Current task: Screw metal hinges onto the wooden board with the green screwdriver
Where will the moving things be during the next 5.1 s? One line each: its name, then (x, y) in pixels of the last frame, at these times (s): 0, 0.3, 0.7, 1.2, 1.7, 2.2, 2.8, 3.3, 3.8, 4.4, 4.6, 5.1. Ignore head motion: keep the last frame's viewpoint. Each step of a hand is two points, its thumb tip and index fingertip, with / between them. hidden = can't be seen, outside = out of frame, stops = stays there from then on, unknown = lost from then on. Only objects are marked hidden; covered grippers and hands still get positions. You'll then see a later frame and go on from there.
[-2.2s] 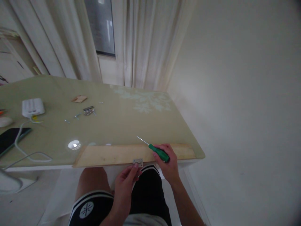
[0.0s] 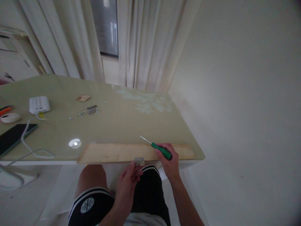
green-handled screwdriver: (158, 148) (158, 148) (158, 148) (159, 147) (159, 147) (161, 146) (155, 146) (147, 148) (141, 145) (140, 146) (140, 148) (140, 150)
left hand: (137, 161)/(138, 163) (137, 162)/(139, 162) (140, 163)/(139, 165) (142, 163)/(142, 163) (140, 163)/(138, 163) (138, 164)/(137, 163) (134, 160)/(135, 156) (137, 161)/(136, 157) (137, 159)/(137, 157) (140, 161)/(138, 159) (140, 161)/(138, 159) (140, 159)/(137, 160)
right hand: (158, 149)/(157, 145) (157, 149)/(157, 146) (157, 148)/(157, 145) (158, 147)/(158, 145) (158, 147)/(158, 145) (163, 145)/(165, 144) (155, 143)/(159, 135) (146, 144)/(148, 137) (137, 136)/(147, 139) (133, 140)/(150, 141) (137, 144)/(150, 139) (140, 155)/(143, 142)

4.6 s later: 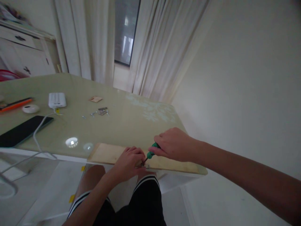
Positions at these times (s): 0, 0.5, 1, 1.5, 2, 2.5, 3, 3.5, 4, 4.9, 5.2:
right hand: (149, 149)/(160, 147) (150, 160)/(153, 148) (150, 155)/(149, 147) (149, 151)/(146, 143) (149, 149)/(147, 143) (148, 148)/(149, 143) (149, 151)/(147, 145) (148, 148)/(149, 143) (147, 143)/(152, 142) (148, 151)/(144, 144) (147, 151)/(142, 144)

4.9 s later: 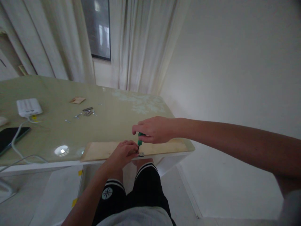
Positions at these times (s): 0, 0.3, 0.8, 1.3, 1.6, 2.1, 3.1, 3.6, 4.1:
green-handled screwdriver: (140, 141) (140, 140) (141, 142) (149, 140) (148, 142) (149, 141) (146, 148) (149, 142) (150, 140)
left hand: (138, 154)/(137, 157) (138, 153)/(136, 155) (137, 153)/(136, 154) (142, 155)/(143, 154) stops
right hand: (138, 140)/(134, 135) (137, 140)/(132, 135) (135, 137)/(140, 133) (147, 133)/(149, 130) (145, 135)/(147, 132) (143, 135)/(151, 133) (146, 150)/(142, 145) (143, 141)/(147, 134) (142, 136)/(152, 132)

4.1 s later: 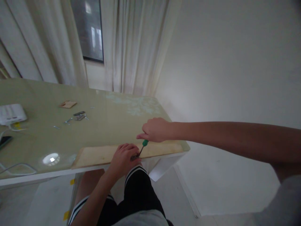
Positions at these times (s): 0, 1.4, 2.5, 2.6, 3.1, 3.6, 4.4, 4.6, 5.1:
green-handled screwdriver: (145, 143) (142, 143) (137, 145) (137, 146) (137, 144) (133, 142) stops
left hand: (138, 159)/(138, 156) (133, 158)/(133, 155) (132, 157)/(133, 155) (132, 157)/(134, 155) (131, 157)/(134, 155) (132, 158)/(131, 158) (132, 160)/(132, 158) (133, 160)/(133, 157) (133, 157)/(133, 157)
right hand: (137, 138)/(147, 134) (139, 139)/(138, 137) (135, 140)/(138, 139) (135, 141)/(137, 139) (137, 143)/(136, 138) (132, 145)/(130, 142) (133, 142)/(128, 140) (130, 136)/(135, 131) (131, 138)/(130, 136)

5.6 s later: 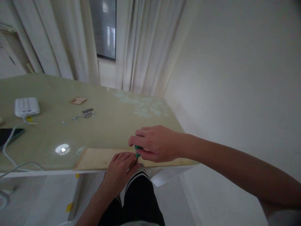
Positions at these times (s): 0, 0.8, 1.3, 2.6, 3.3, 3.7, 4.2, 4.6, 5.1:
green-handled screwdriver: (138, 153) (139, 149) (142, 145) (155, 149) (153, 152) (152, 152) (152, 152) (149, 155) (152, 153)
left hand: (137, 164)/(135, 165) (135, 162)/(135, 165) (136, 163)/(138, 164) (141, 167)/(142, 163) (143, 168)/(143, 163) (144, 165)/(144, 162) (141, 165)/(144, 161) (141, 165)/(144, 160) (143, 167)/(144, 164)
right hand: (135, 153)/(132, 147) (138, 149)/(130, 141) (137, 150)/(140, 133) (153, 152)/(161, 137) (155, 153)/(156, 139) (153, 153)/(153, 140) (152, 154)/(150, 143) (152, 157)/(146, 154) (155, 156)/(153, 151)

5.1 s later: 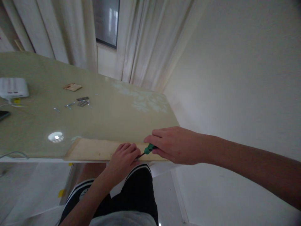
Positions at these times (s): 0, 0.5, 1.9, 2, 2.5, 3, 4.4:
right hand: (151, 152)/(150, 147) (148, 148)/(152, 140) (147, 148)/(150, 143) (148, 150)/(147, 145) (142, 152)/(148, 141) (142, 147)/(148, 138) (148, 153)/(144, 151)

